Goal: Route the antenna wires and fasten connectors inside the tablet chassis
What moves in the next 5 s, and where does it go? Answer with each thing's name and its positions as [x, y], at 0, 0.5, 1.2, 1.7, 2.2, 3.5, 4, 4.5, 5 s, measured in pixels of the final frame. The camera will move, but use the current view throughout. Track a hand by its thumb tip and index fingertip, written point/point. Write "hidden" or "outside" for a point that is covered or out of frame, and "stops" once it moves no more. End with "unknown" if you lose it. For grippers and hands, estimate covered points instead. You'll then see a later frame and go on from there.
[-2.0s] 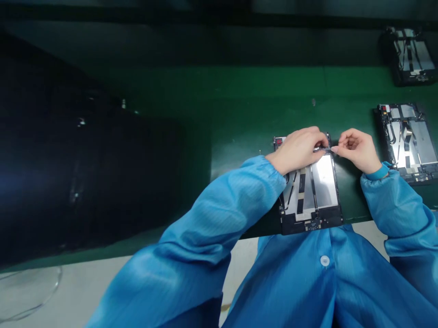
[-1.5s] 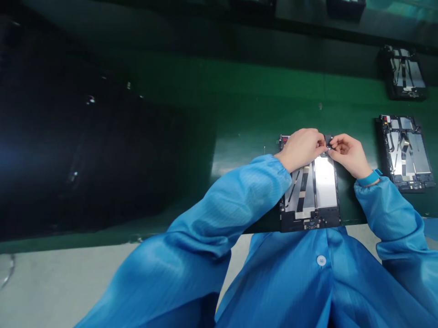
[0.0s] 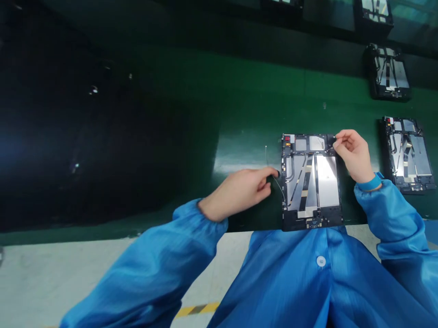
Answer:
left hand: [268, 182]/[276, 179] [276, 185]/[277, 157] [287, 197]/[282, 171] [287, 183]/[279, 169] [286, 182]/[280, 167] [292, 154]/[278, 152] [291, 177]/[286, 161] unknown
right hand: [331, 147]/[334, 141] [302, 191]/[299, 195] [292, 173]/[287, 182] [291, 172]/[287, 179] [291, 162]/[286, 167] [296, 150]/[292, 149] [327, 173]/[337, 148] [317, 150]/[320, 143] [312, 153]/[318, 164]

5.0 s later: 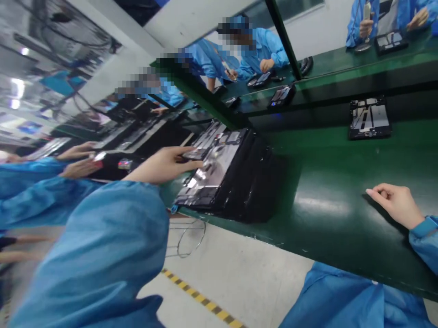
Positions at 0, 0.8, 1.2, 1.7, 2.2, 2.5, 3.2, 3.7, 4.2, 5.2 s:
open tablet chassis: [370, 118] [368, 118] [356, 113] [366, 153] [370, 208] [368, 212] stops
right hand: [367, 189]/[375, 200] [372, 183]/[374, 191] [372, 182]/[368, 187] [390, 161]/[379, 169] [395, 200]/[394, 185] [386, 177]/[389, 174] [364, 175]/[360, 174] [366, 180]/[367, 182] [368, 192]/[361, 190] [371, 200]/[364, 198]

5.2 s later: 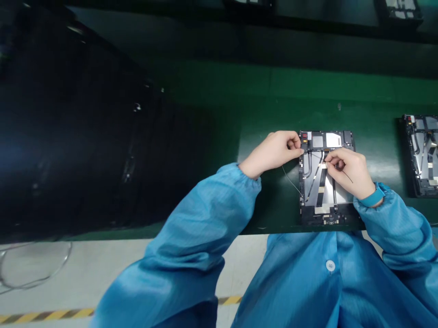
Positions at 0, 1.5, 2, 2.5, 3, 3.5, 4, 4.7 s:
left hand: [302, 152]/[298, 151] [314, 163]/[316, 159] [338, 150]/[337, 152] [338, 148]/[339, 151] [337, 147]/[338, 151] [345, 146]/[345, 149] [338, 142]/[339, 145] [332, 137]/[334, 132]
right hand: [332, 165]/[325, 164] [350, 157]/[349, 153] [350, 152]/[353, 148] [351, 152]/[357, 147] [352, 152]/[359, 147] [350, 148]/[357, 141] [346, 149]/[351, 138] [346, 147]/[351, 138]

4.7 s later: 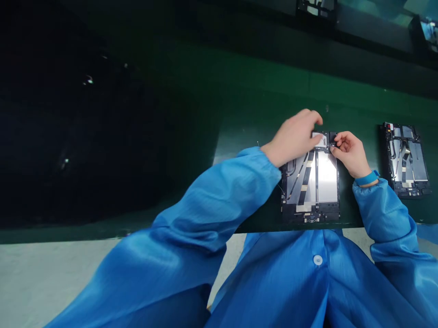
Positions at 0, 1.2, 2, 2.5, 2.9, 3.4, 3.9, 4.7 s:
left hand: [318, 138]/[321, 134] [288, 176]/[291, 182] [288, 194]/[281, 176] [286, 181]/[280, 166] [286, 178]/[279, 165] [285, 176]/[279, 162] [284, 168]/[278, 157] [290, 150]/[278, 144]
right hand: [331, 150]/[336, 141] [287, 187]/[289, 188] [291, 170]/[287, 179] [294, 163]/[288, 169] [294, 162]/[287, 168] [293, 154]/[288, 157] [289, 153]/[284, 157] [297, 146]/[291, 143]

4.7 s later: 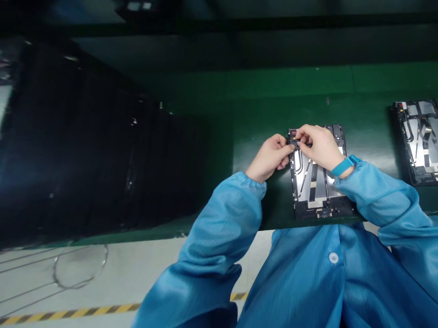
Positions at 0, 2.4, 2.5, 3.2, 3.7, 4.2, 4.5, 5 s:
open tablet chassis: [419, 142] [420, 145] [419, 144] [315, 182] stops
right hand: [302, 143]/[296, 142] [427, 144]/[435, 135] [437, 139]/outside [336, 155]/[347, 164] [304, 129]/[306, 134] [314, 154]/[314, 158] [313, 164]/[311, 170] [316, 163]/[314, 169]

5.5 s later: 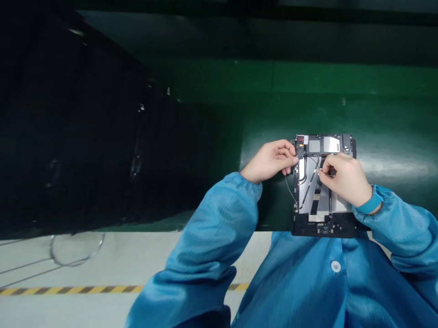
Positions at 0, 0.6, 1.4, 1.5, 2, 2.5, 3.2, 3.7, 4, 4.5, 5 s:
left hand: [304, 163]/[294, 156] [298, 159]/[295, 158] [305, 149]/[303, 152] [310, 157]/[305, 157] [309, 169]/[310, 162] [335, 157]/[334, 159] [345, 158]/[346, 156] [341, 148]/[340, 151] [341, 148]/[340, 151] [340, 147]/[340, 150] [333, 142]/[335, 137]
right hand: [324, 170]/[326, 176] [328, 170]/[330, 176] [344, 150]/[344, 154] [344, 153]/[340, 157] [352, 160]/[354, 158] [354, 160]/[356, 157] [355, 154]/[364, 152] [346, 154]/[351, 146] [346, 154]/[353, 146] [346, 153]/[356, 150] [348, 151]/[351, 146]

